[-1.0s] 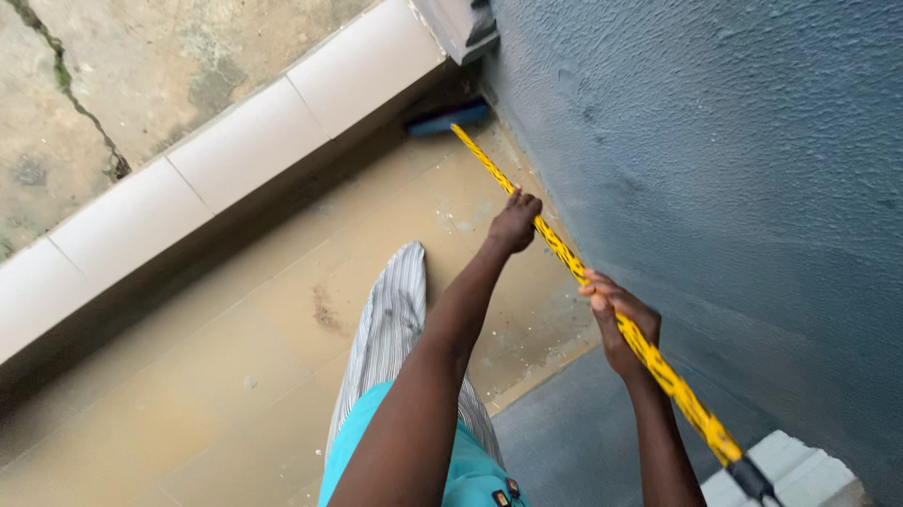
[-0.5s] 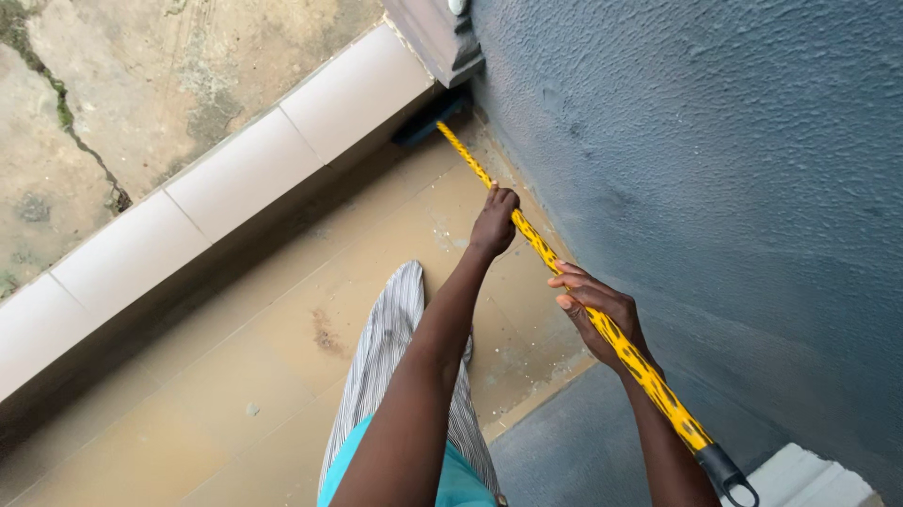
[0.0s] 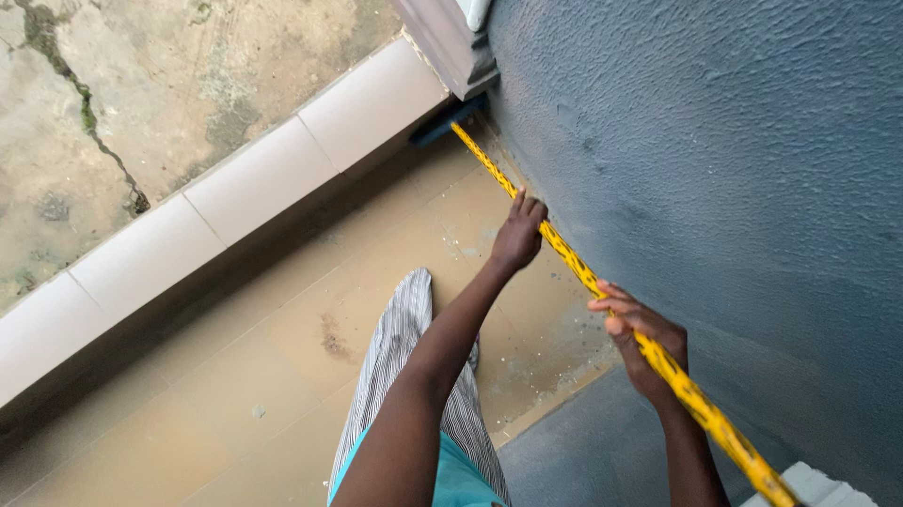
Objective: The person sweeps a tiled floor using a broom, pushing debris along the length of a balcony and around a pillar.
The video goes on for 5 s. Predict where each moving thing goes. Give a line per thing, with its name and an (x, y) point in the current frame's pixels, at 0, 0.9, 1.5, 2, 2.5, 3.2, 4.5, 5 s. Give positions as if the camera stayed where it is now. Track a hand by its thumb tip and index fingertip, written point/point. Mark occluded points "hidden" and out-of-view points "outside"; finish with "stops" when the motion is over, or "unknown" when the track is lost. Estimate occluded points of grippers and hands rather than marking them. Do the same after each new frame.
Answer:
broom with yellow-and-black handle and blue head: (553, 238) (555, 260) (570, 274) (548, 269) (562, 325) (559, 367) outside outside
left hand: (533, 228)/(542, 215) (539, 249)/(549, 237) (542, 260)/(553, 253) (528, 254)/(533, 248) (567, 314)/(552, 310) (554, 358)/(553, 350) (560, 467)/(554, 456) (532, 475)/(531, 463)
right hand: (612, 318)/(599, 308) (616, 317)/(602, 316) (641, 341)/(622, 335) (600, 325)/(586, 323) (623, 416)/(600, 410) (626, 483)/(598, 488) outside outside

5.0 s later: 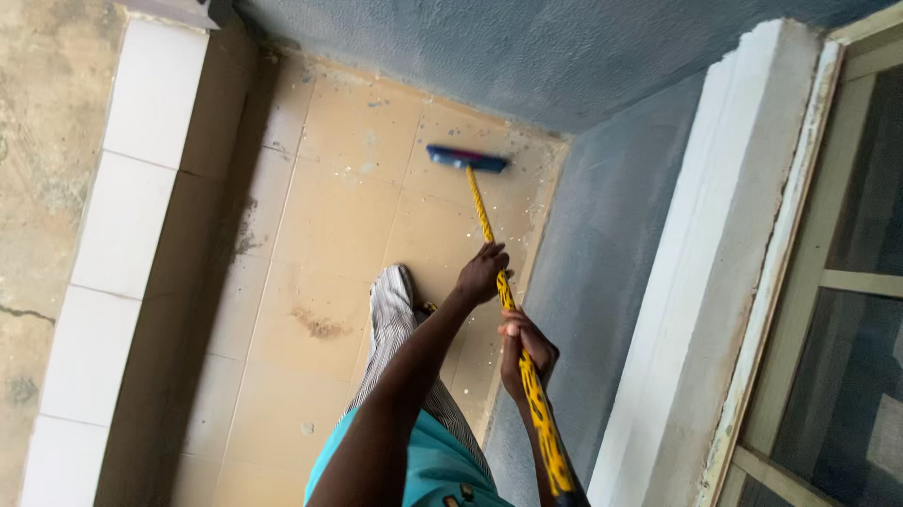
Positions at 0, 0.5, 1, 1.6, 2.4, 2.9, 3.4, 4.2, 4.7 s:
broom with yellow-and-black handle and blue head: (504, 287) (545, 261) (568, 266) (526, 283) (447, 215) (447, 234) (399, 201) (343, 134) (411, 201)
left hand: (510, 273)/(503, 266) (540, 247)/(544, 240) (571, 264)/(567, 259) (531, 281)/(520, 282) (464, 205)/(453, 202) (466, 228)/(458, 233) (418, 189)/(409, 189) (353, 124)/(347, 128) (426, 195)/(418, 201)
right hand: (513, 323)/(506, 322) (552, 278)/(543, 286) (592, 301)/(580, 290) (562, 302)/(543, 312) (442, 226)/(440, 231) (461, 248)/(454, 254) (387, 219)/(392, 226) (337, 143)/(340, 140) (434, 228)/(428, 227)

